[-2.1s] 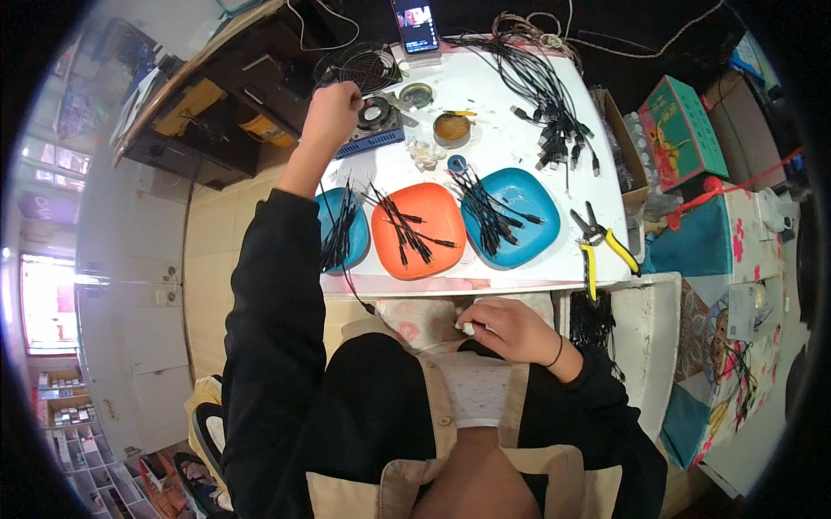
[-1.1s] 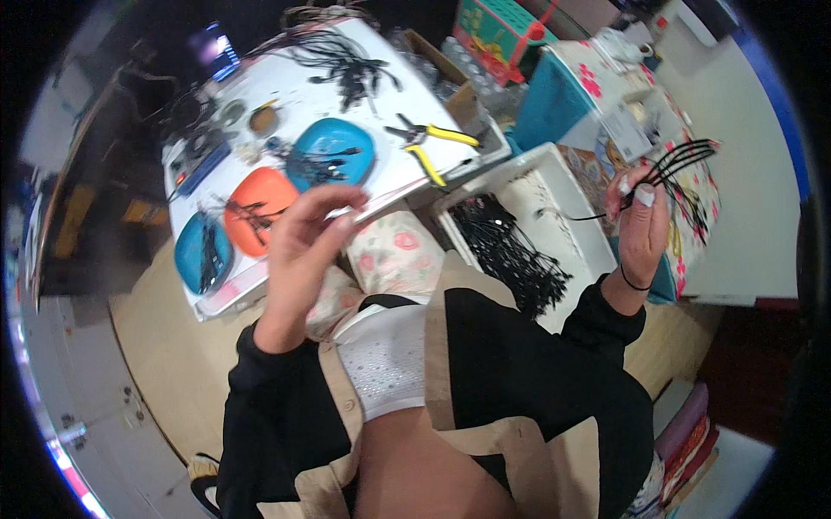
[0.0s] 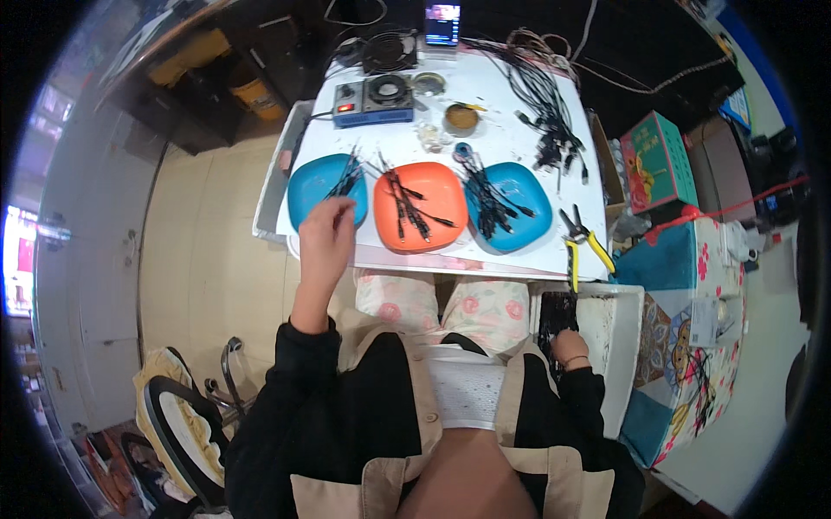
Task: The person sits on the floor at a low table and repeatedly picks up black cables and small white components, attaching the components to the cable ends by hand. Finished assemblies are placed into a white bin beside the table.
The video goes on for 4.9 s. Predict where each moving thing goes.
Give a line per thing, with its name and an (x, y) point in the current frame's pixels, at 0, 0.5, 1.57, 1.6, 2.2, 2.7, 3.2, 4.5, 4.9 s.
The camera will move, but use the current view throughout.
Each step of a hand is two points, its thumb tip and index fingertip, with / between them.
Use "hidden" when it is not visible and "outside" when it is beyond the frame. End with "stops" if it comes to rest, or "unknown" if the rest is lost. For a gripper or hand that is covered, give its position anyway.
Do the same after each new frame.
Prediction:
short black cable: hidden (346, 172) (419, 260) (420, 260) (436, 260) (421, 316) (410, 316) (413, 314) (421, 319)
short black cable: hidden (405, 194) (428, 251) (429, 252) (444, 254) (427, 310) (416, 310) (417, 308) (427, 319)
left hand: (352, 214)/(353, 206) (351, 173)/(345, 171) (410, 213)/(422, 205) (413, 215)/(425, 207) (444, 239)/(448, 230) (442, 261)/(451, 251) (443, 262)/(447, 258) (437, 263)/(443, 253) (440, 271)/(442, 268)
right hand: (552, 337)/(559, 344) (421, 193)/(430, 188) (441, 265)/(448, 260) (442, 266)/(449, 260) (460, 238)/(469, 234) (470, 253)/(473, 249) (461, 264)/(469, 257) (460, 264)/(462, 249) (459, 262)/(457, 250)

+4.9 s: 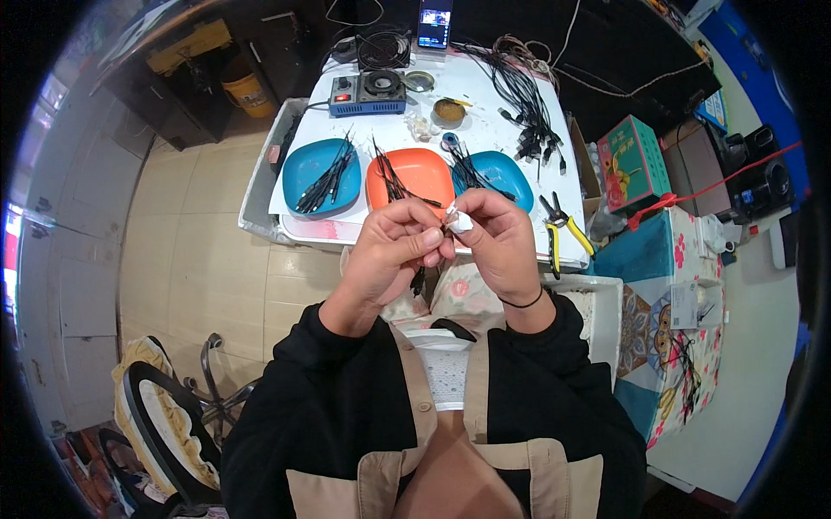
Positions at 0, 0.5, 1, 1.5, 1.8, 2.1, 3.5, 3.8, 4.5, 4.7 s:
short black cable: (417, 278) (439, 264) (415, 247) (409, 255) (413, 249) (435, 244) hidden hidden (420, 265) (432, 262)
short black cable: (422, 278) (446, 269) (423, 250) (419, 259) (426, 247) (451, 238) hidden hidden (424, 267) (435, 265)
short black cable: hidden hidden (468, 180) (469, 182) (487, 175) (459, 232) hidden hidden hidden hidden
left hand: (435, 231)/(437, 228) (443, 249)/(450, 242) (433, 217)/(441, 212) (428, 220)/(436, 216) (426, 210)/(436, 204) (445, 200)/(457, 191) (463, 256)/(475, 257) (456, 268)/(465, 268) (432, 225)/(439, 232) (443, 220)/(448, 228)
right hand: (453, 223)/(450, 213) (461, 233)/(446, 216) (473, 169)/(475, 171) (475, 175)/(479, 177) (488, 168)/(491, 167) (469, 231)/(461, 224) (476, 250)/(476, 235) (468, 238)/(461, 238) (545, 197)/(533, 198) (536, 217)/(525, 220)

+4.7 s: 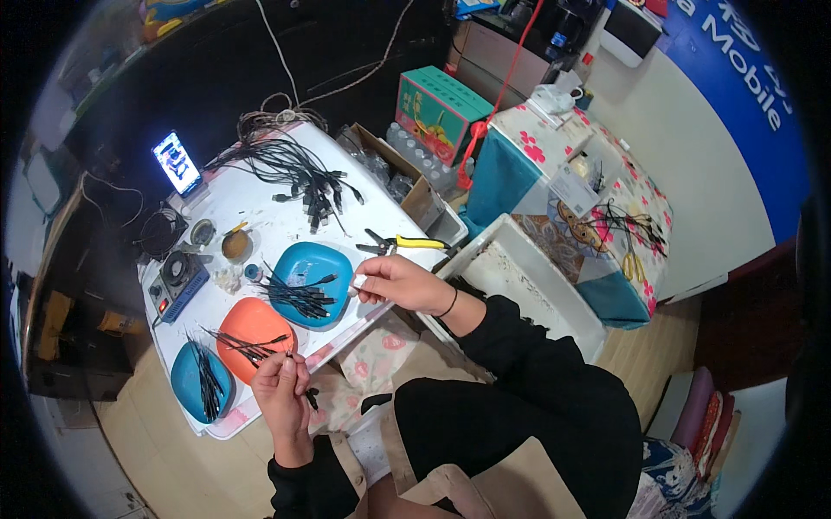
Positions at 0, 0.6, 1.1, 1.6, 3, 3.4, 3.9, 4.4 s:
short black cable: (309, 396) (307, 396) (302, 404) (273, 345) hidden hidden hidden hidden
short black cable: (313, 396) (311, 395) (305, 402) (277, 344) hidden hidden hidden hidden
long black USB cable: hidden (325, 175) (313, 152) (277, 290) (322, 350) (327, 353) (346, 374) (369, 381)
left hand: (288, 358)/(297, 359) (293, 358)/(304, 358) (289, 366)/(299, 365) (247, 311)/(260, 308) (317, 357)/(324, 346) (322, 361)/(333, 351) (342, 379)/(350, 373) (365, 389)/(376, 378)
right hand: (357, 280)/(353, 289) (333, 176)/(335, 173) (320, 155)/(326, 157) (324, 369)/(328, 362) (335, 346)/(329, 338) (337, 346)/(332, 338) (353, 364)/(341, 359) (368, 372)/(357, 360)

